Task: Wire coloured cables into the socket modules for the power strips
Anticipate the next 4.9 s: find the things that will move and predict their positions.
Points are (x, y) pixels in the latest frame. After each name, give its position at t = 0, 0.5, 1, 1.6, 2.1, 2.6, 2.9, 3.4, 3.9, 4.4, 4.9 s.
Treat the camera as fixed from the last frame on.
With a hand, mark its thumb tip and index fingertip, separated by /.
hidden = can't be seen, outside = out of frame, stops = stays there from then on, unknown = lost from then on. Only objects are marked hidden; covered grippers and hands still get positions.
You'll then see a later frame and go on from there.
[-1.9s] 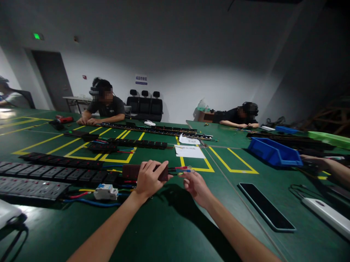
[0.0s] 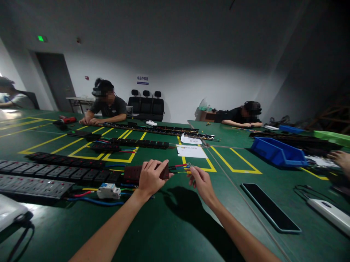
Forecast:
right hand: (191, 167)/(186, 172) (191, 169)/(189, 172) (193, 165)/(190, 168) (192, 165)/(183, 168) (193, 166)/(182, 171) (193, 166)/(185, 169) (187, 171)/(185, 172) (185, 172)/(185, 179) (190, 168)/(188, 172) (188, 169)/(187, 174) (186, 169)/(184, 174)

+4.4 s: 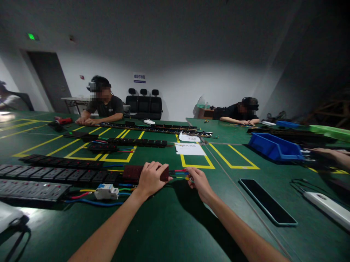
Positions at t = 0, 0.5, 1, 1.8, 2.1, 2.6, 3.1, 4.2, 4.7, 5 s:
left hand: (170, 178)/(168, 166) (171, 178)/(168, 165) (172, 178)/(169, 165) (169, 174)/(166, 162) stops
right hand: (186, 167)/(186, 172) (184, 168)/(182, 172) (186, 167)/(183, 171) (184, 166)/(180, 170) (185, 165)/(179, 170) (185, 166)/(181, 176) (187, 165)/(182, 169) (187, 166)/(184, 169) (186, 166)/(183, 166) (184, 166)/(182, 171)

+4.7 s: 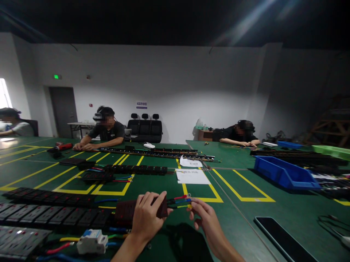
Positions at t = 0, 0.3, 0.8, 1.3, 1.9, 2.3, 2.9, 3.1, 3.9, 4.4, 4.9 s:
dark red socket module with coloured wires: (141, 211) (142, 211) (142, 211) (145, 210) (148, 213) (147, 212) (147, 211) (148, 211) (138, 182) (89, 186) (85, 193)
left hand: (169, 207)/(166, 193) (171, 209)/(168, 194) (170, 208)/(167, 193) (169, 209)/(167, 194) (169, 208)/(167, 194) (170, 209)/(167, 195) (170, 219)/(171, 194) (165, 216)/(171, 198) (146, 191)/(157, 178) (102, 190)/(113, 179) (111, 187)/(110, 183)
right hand: (190, 202)/(187, 201) (188, 201)/(187, 208) (191, 201)/(186, 209) (188, 205)/(187, 217) (190, 204)/(188, 217) (190, 204)/(189, 218) (191, 205)/(189, 218) (191, 205)/(190, 217) (200, 197)/(202, 202) (194, 200)/(194, 206) (194, 200)/(190, 209)

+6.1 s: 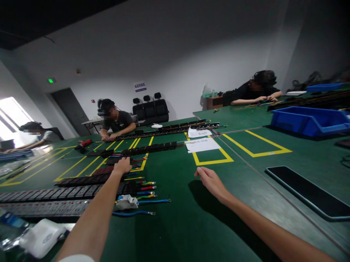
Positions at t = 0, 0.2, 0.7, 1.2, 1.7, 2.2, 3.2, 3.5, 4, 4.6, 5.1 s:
black socket module with coloured wires: (118, 161) (118, 161) (119, 160) (142, 156) (158, 165) (160, 165) (160, 167) (159, 168) (161, 167) stops
left hand: (130, 165)/(130, 160) (131, 164)/(129, 159) (130, 163)/(131, 155) (149, 161)/(152, 152) (177, 167)/(177, 156) (183, 166)/(179, 156) (184, 168)/(187, 166) (186, 168)/(189, 164) stops
right hand: (198, 168)/(196, 177) (197, 168)/(196, 177) (196, 169)/(194, 178) (196, 168)/(194, 178) (199, 156)/(202, 158) (197, 157)/(199, 160) (202, 154)/(203, 151) (196, 154)/(195, 152) (199, 155)/(200, 159) (197, 155)/(194, 151) (199, 158)/(199, 159)

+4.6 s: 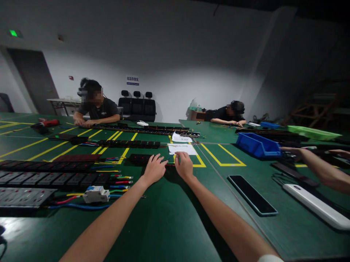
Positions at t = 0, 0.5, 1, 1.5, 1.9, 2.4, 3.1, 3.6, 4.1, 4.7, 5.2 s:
right hand: (178, 157)/(175, 153) (178, 161)/(178, 162) (178, 160)/(178, 161) (177, 161)/(176, 160) (177, 165)/(173, 156) (174, 165)/(172, 159) (172, 172)/(170, 159) (171, 175)/(170, 157) (178, 167)/(172, 161) (176, 162)/(171, 159) (176, 164)/(175, 162)

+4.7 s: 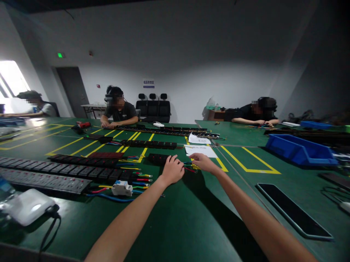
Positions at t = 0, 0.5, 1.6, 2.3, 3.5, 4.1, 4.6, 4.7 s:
left hand: (184, 168)/(184, 166) (183, 168)/(184, 167) (183, 169)/(183, 167) (182, 169)/(183, 167) (179, 165)/(176, 155) stops
right hand: (194, 163)/(189, 159) (194, 165)/(193, 163) (195, 154)/(192, 153) (190, 156)/(187, 153) (195, 164)/(196, 163) (194, 156)/(192, 153) (193, 173)/(193, 170) (194, 173)/(193, 172)

